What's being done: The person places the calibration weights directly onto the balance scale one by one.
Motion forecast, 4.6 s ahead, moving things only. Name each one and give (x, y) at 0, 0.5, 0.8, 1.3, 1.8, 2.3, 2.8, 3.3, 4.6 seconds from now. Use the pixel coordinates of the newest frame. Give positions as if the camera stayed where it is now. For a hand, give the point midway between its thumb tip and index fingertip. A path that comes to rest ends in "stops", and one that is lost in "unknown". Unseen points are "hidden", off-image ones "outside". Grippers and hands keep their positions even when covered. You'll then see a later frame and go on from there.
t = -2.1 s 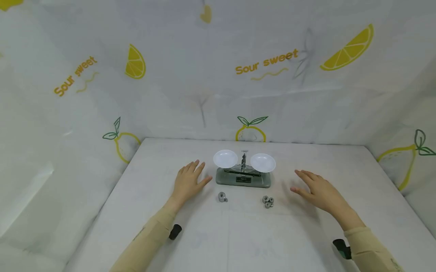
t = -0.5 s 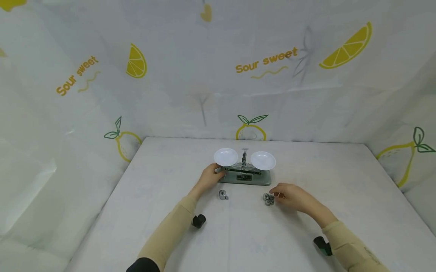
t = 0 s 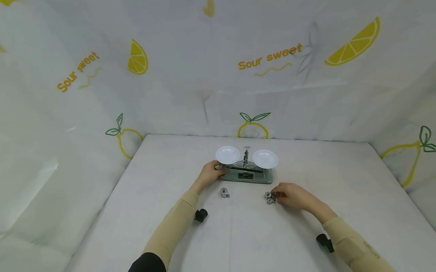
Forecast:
medium steel calibration weight: (273, 196) (273, 196) (274, 196) (274, 194) (272, 184) (272, 171) (270, 159) (261, 157) (259, 156)
right hand: (280, 198) (280, 199) (280, 198) (280, 196) (279, 187) (279, 174) (276, 161) (268, 158) (268, 158)

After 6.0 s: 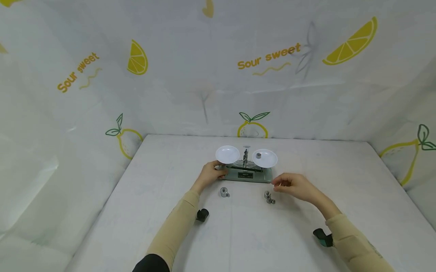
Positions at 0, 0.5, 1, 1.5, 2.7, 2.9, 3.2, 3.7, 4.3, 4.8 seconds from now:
small steel calibration weight: (273, 202) (273, 202) (273, 201) (273, 202) (276, 191) (277, 185) (276, 179) (274, 163) (265, 155) (264, 154)
right hand: (279, 188) (281, 200) (279, 203) (278, 204) (282, 194) (283, 189) (283, 182) (280, 166) (272, 156) (271, 155)

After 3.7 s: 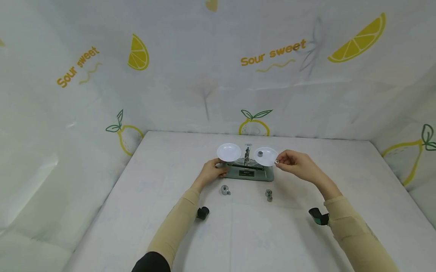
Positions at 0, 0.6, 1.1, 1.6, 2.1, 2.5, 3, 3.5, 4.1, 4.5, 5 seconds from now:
small steel calibration weight: (277, 162) (267, 154) stops
right hand: (283, 165) (274, 155) (273, 154) (273, 154) (276, 154) (279, 159) (280, 171) (279, 182) (276, 191) stops

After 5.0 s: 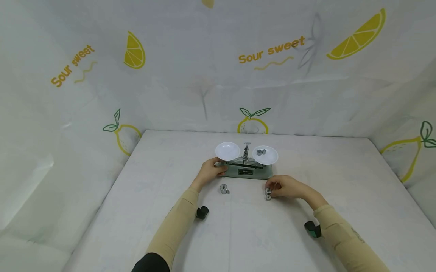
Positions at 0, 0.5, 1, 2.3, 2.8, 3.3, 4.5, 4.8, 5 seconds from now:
medium steel calibration weight: (268, 197) (268, 197) (268, 197) (273, 181) (274, 161) (265, 154) (262, 156) stops
right hand: (274, 192) (274, 189) (275, 198) (279, 184) (280, 162) (271, 156) (270, 157) (269, 161) (269, 169)

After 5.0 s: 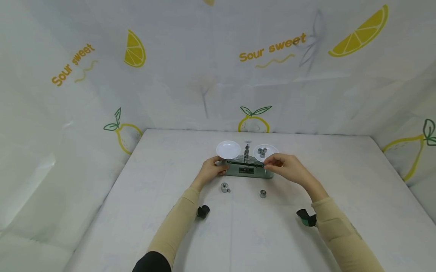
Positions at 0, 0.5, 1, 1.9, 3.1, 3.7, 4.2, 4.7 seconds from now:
large steel calibration weight: (263, 193) (263, 193) (263, 193) (263, 194) (269, 157) (270, 152) stops
right hand: (270, 168) (270, 183) (270, 193) (268, 196) (275, 159) (274, 153) (274, 153) (282, 149)

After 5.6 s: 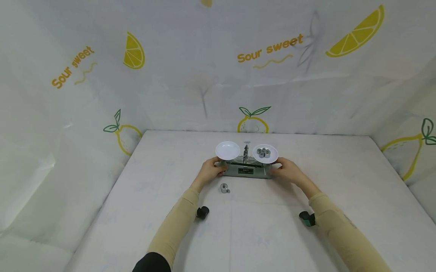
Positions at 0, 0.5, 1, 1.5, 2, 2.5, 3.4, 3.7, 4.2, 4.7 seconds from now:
largest steel calibration weight: (224, 188) (224, 188) (224, 188) (224, 188) (224, 188) (224, 187) (222, 181) (221, 171) (225, 153) (226, 146)
left hand: (231, 165) (232, 165) (232, 164) (229, 169) (229, 185) (230, 190) (227, 183) (227, 173) (231, 155) (232, 147)

